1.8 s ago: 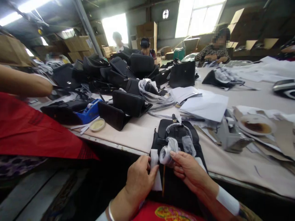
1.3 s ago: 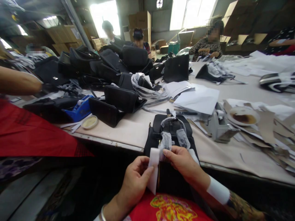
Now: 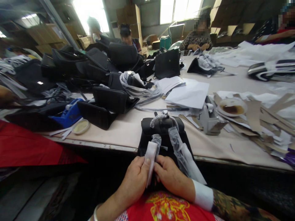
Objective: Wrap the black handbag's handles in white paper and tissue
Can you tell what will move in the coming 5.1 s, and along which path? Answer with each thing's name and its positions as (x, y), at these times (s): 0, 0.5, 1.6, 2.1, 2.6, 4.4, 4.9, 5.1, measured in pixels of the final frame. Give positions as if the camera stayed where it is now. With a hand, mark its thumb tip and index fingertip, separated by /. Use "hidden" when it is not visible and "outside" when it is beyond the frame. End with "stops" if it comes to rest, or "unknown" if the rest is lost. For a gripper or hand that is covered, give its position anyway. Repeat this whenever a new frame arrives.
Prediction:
black handbag with plastic-wrapped straps: (164, 149) (169, 147) (171, 147) (169, 147) (159, 147) hidden hidden hidden
folded white tissue strip: (150, 161) (150, 161) (152, 162) (151, 159) (152, 155) hidden hidden hidden
brown and white cardboard strip: hidden hidden hidden hidden hidden (249, 121) (226, 140) (234, 142)
right hand: (151, 164)/(150, 171) (154, 163)/(151, 169) (154, 163)/(153, 172) (153, 166)/(154, 178) (158, 168)/(158, 174) (245, 126)/(242, 130) (210, 150)/(211, 155) (208, 142)/(205, 140)

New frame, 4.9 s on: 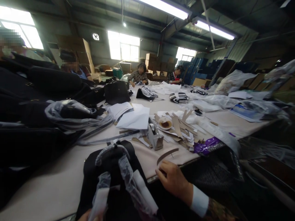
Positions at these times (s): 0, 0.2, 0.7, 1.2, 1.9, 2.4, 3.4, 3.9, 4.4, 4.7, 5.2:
black handbag with plastic-wrapped straps: hidden hidden (115, 201) (113, 206) (111, 204) (110, 206) (110, 201) (111, 201) (111, 197) (111, 196) (103, 193)
folded white tissue strip: hidden hidden outside outside outside outside outside outside outside outside (92, 216)
brown and white cardboard strip: (166, 154) (171, 153) (161, 144) (158, 166) outside outside outside outside outside outside outside
right hand: (158, 170)/(160, 174) (157, 161)/(155, 159) (165, 156)/(164, 157) (152, 168)/(159, 180) outside outside outside/(108, 201) outside outside outside outside

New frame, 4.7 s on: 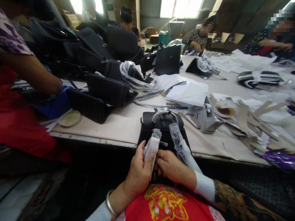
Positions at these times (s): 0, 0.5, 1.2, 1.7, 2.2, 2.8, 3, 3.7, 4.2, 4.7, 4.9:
black handbag with plastic-wrapped straps: (165, 144) (161, 139) (161, 142) (162, 142) (163, 142) (159, 139) (158, 139) (158, 140) (158, 139) (159, 142) (158, 142)
folded white tissue strip: (152, 152) (153, 149) (153, 154) (154, 154) (154, 155) (149, 161) (148, 161) (146, 161) (147, 159) (150, 160) (150, 160)
brown and white cardboard strip: (159, 164) (155, 170) (158, 177) (163, 175) (163, 167) (144, 156) stops
left hand: (152, 153)/(145, 142) (150, 157)/(143, 142) (156, 161)/(140, 146) (155, 161)/(147, 155) (153, 158)/(150, 153) (150, 159)/(150, 155) (150, 159)/(149, 157) (154, 161)/(153, 164) stops
right hand: (158, 162)/(155, 166) (150, 155)/(146, 152) (151, 154)/(149, 154) (153, 153)/(149, 152) (164, 172)/(158, 163) (145, 156)/(147, 161) (144, 154)/(146, 159) (150, 165)/(143, 160) (150, 161)/(147, 157) (147, 154)/(150, 156) (146, 152)/(150, 157)

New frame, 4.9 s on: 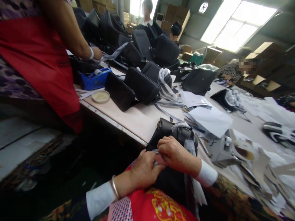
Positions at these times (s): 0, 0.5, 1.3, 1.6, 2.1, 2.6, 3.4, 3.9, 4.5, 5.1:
folded white tissue strip: (161, 162) (160, 162) (159, 163) (158, 161) (158, 164) hidden hidden (156, 176) (158, 174) (169, 161)
left hand: (163, 166)/(163, 167) (163, 165)/(164, 168) (164, 166)/(164, 167) (164, 165)/(162, 167) (164, 167)/(161, 169) (164, 164)/(161, 170) (164, 166)/(160, 171) (166, 167)/(159, 172) (164, 165)/(162, 171) (168, 165)/(163, 161)
right hand: (160, 153)/(164, 159) (159, 153)/(161, 160) (159, 156)/(159, 156) (160, 156)/(163, 159) (160, 157)/(163, 160) (160, 159)/(160, 159) (159, 163)/(161, 163) (161, 167)/(162, 168) (166, 169)/(161, 168) (265, 156)/(252, 157)

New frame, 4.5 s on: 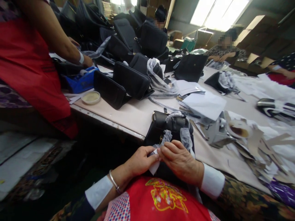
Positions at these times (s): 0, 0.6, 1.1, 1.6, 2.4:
folded white tissue strip: (156, 163) (166, 149) hidden hidden (167, 150)
left hand: (160, 154)/(160, 160) (164, 153)/(161, 151) unknown
right hand: (162, 158)/(159, 157) (255, 131)/(244, 134) (241, 133)/(240, 137) (225, 146)/(224, 151) (162, 155)/(165, 166)

